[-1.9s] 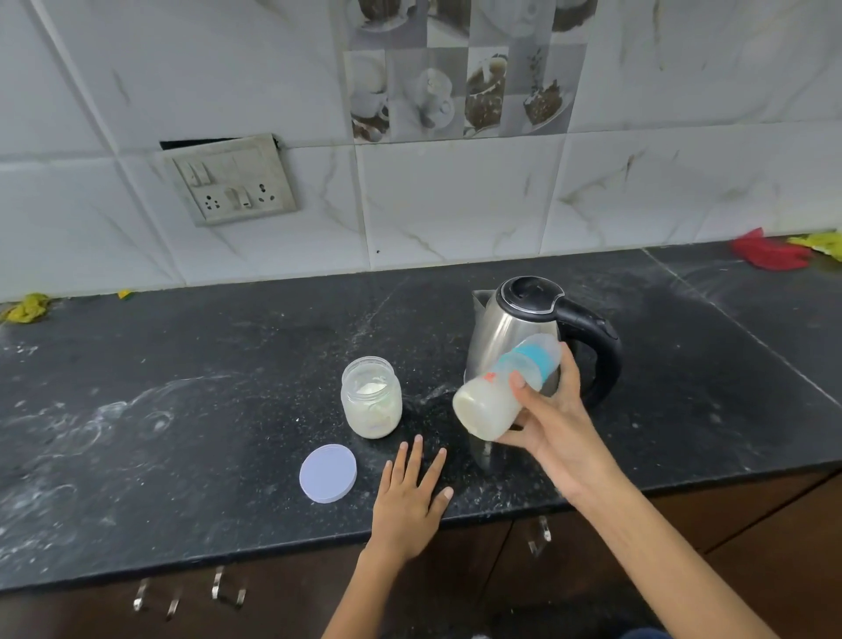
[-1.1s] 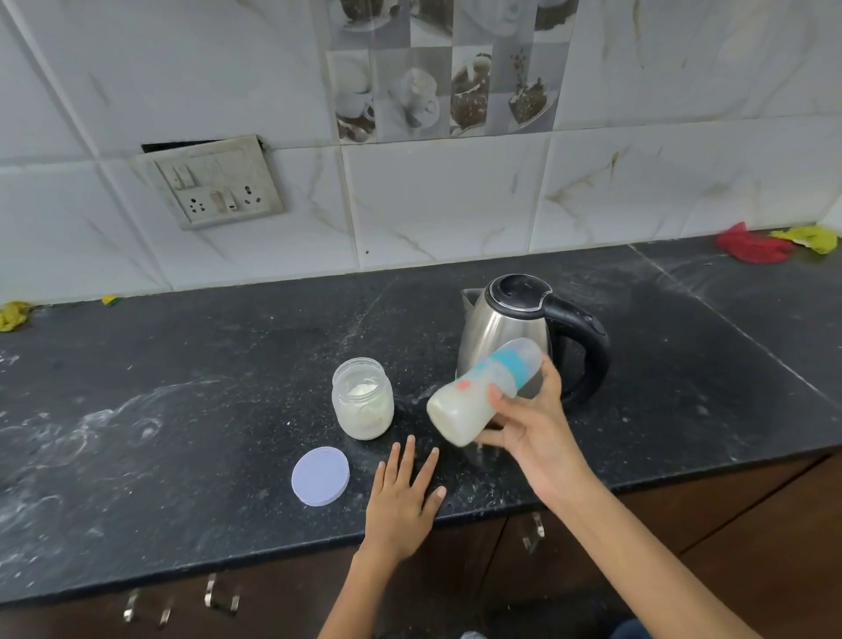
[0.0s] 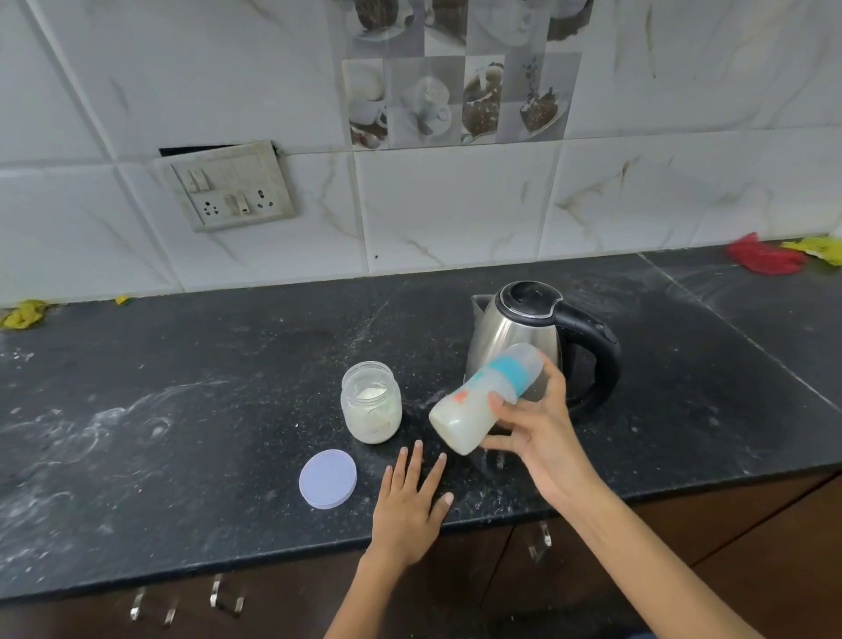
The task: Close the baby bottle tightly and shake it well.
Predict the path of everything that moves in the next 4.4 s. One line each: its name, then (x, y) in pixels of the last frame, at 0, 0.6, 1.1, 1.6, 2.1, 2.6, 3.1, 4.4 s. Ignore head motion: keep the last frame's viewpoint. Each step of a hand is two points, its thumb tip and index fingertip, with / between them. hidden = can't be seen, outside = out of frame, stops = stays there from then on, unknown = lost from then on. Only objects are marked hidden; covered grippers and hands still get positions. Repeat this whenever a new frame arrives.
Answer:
baby bottle with blue collar: (484, 398) (487, 397) (474, 412) (510, 390) (506, 417) (472, 417) (456, 432) (463, 415)
right hand: (477, 419)/(512, 356) (478, 416)/(506, 358) (476, 410)/(497, 361) (513, 381)/(477, 372) (502, 416)/(492, 390) (473, 425)/(508, 352) (458, 438)/(489, 366) (471, 420)/(500, 352)

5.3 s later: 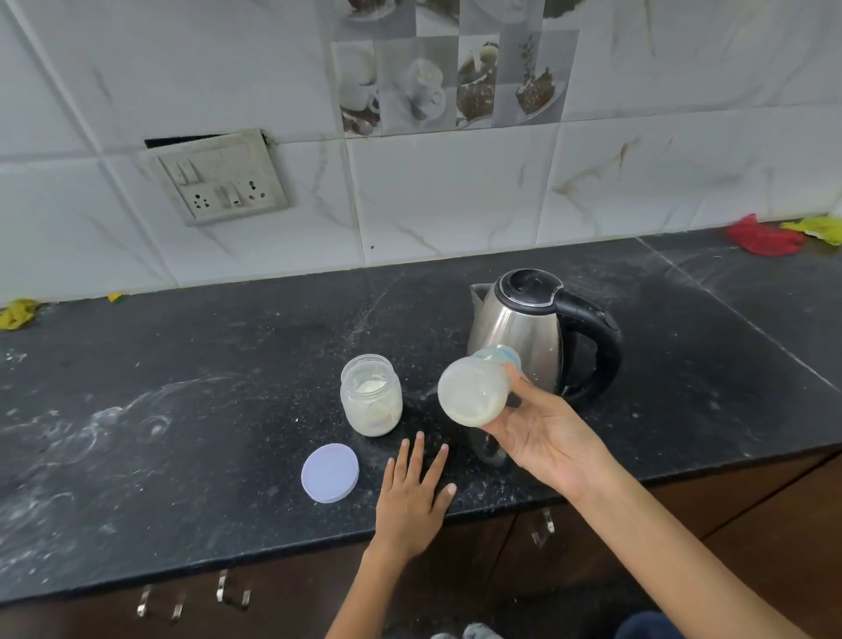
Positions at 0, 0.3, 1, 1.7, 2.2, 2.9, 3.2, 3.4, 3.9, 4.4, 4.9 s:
baby bottle with blue collar: (479, 386) (501, 384) (460, 413) (464, 404) (461, 416) (469, 419) (480, 420) (476, 419) (498, 391) (475, 422) (494, 398)
right hand: (494, 376)/(475, 354) (509, 367)/(491, 356) (461, 429)/(500, 339) (461, 412)/(510, 327) (456, 425)/(499, 347) (480, 408)/(506, 350) (481, 420)/(505, 359) (481, 420)/(503, 362) (493, 399)/(519, 349) (474, 420)/(499, 363) (491, 404)/(515, 356)

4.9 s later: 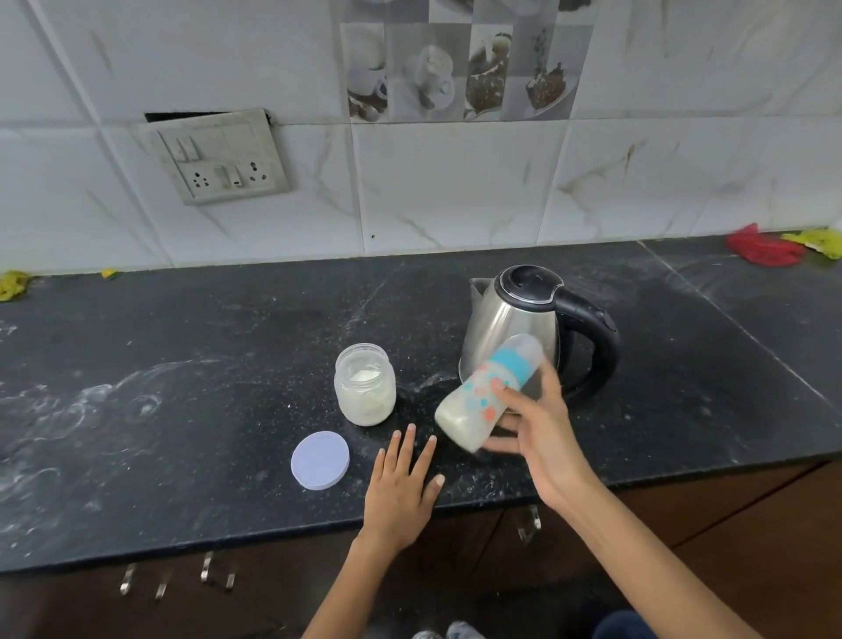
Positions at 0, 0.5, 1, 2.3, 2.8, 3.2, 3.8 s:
baby bottle with blue collar: (488, 393) (500, 382) (473, 411) (519, 383) (466, 436) (486, 405) (473, 405)
right hand: (485, 399)/(512, 352) (500, 392)/(525, 347) (489, 398)/(511, 351) (510, 402)/(531, 345) (458, 441)/(496, 353) (475, 416)/(515, 354) (468, 405)/(503, 352)

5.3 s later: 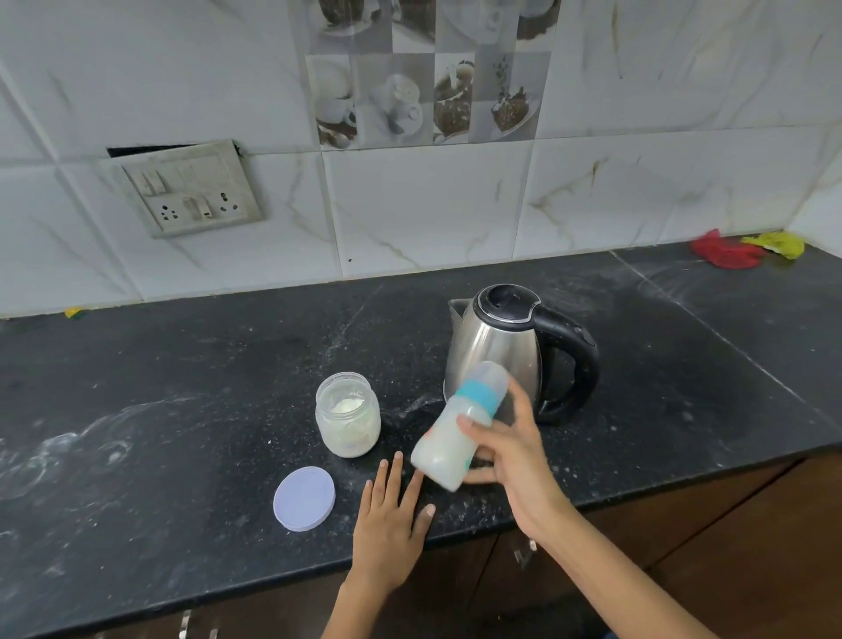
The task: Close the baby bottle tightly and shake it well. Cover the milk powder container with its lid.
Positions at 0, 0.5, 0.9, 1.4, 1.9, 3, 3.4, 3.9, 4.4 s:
baby bottle with blue collar: (460, 426) (433, 462) (441, 452) (468, 456) (457, 450) (457, 443) stops
round lavender lid: (304, 498) (304, 498) (304, 498) (304, 498) (304, 498) (374, 393) (342, 394) (334, 399) (338, 403)
glass jar of milk powder: (347, 416) (347, 416) (347, 416) (347, 416) (347, 416) (347, 416) (346, 427) (343, 434) (343, 436)
left hand: (425, 500)/(414, 456) (438, 508)/(407, 473) (426, 510)/(410, 466) (427, 500)/(416, 456) (418, 499)/(408, 462) (365, 448)/(299, 394) (370, 429)/(330, 395) (366, 434)/(325, 403) (359, 434)/(324, 401)
right hand: (449, 433)/(485, 375) (432, 460)/(459, 387) (439, 457)/(468, 387) (454, 484)/(479, 421) (450, 500)/(466, 462) (344, 411)/(379, 368) (330, 419)/(337, 369) (310, 412)/(353, 384) (332, 418)/(344, 390)

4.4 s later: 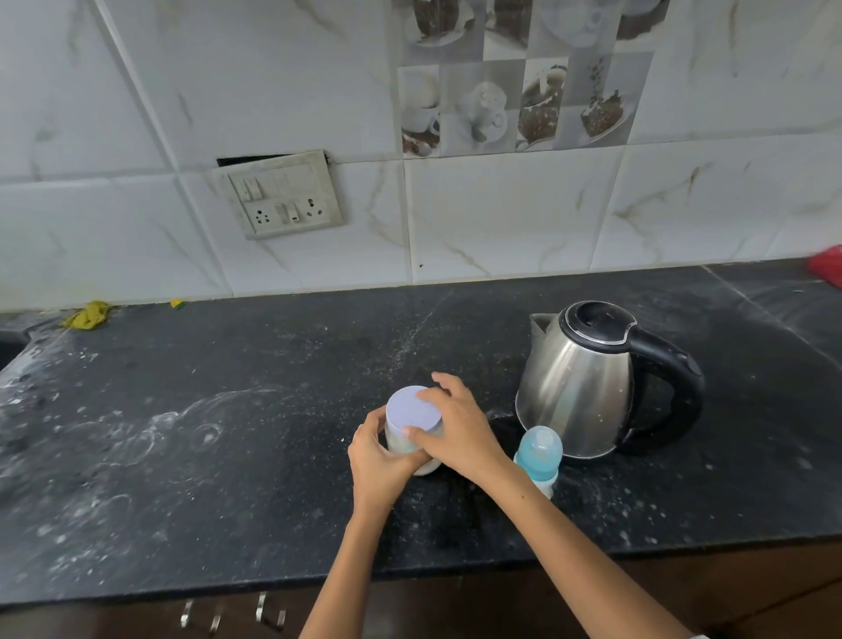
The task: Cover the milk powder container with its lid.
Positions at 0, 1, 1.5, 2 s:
baby bottle with blue collar: (538, 461) (538, 461) (519, 451) (489, 418)
left hand: (434, 443)/(400, 407) (444, 447)/(392, 403) (441, 425)/(397, 390) (435, 426)/(402, 393)
right hand: (408, 426)/(419, 397) (466, 429)/(470, 398) (510, 447)/(505, 402) (490, 417)/(477, 365)

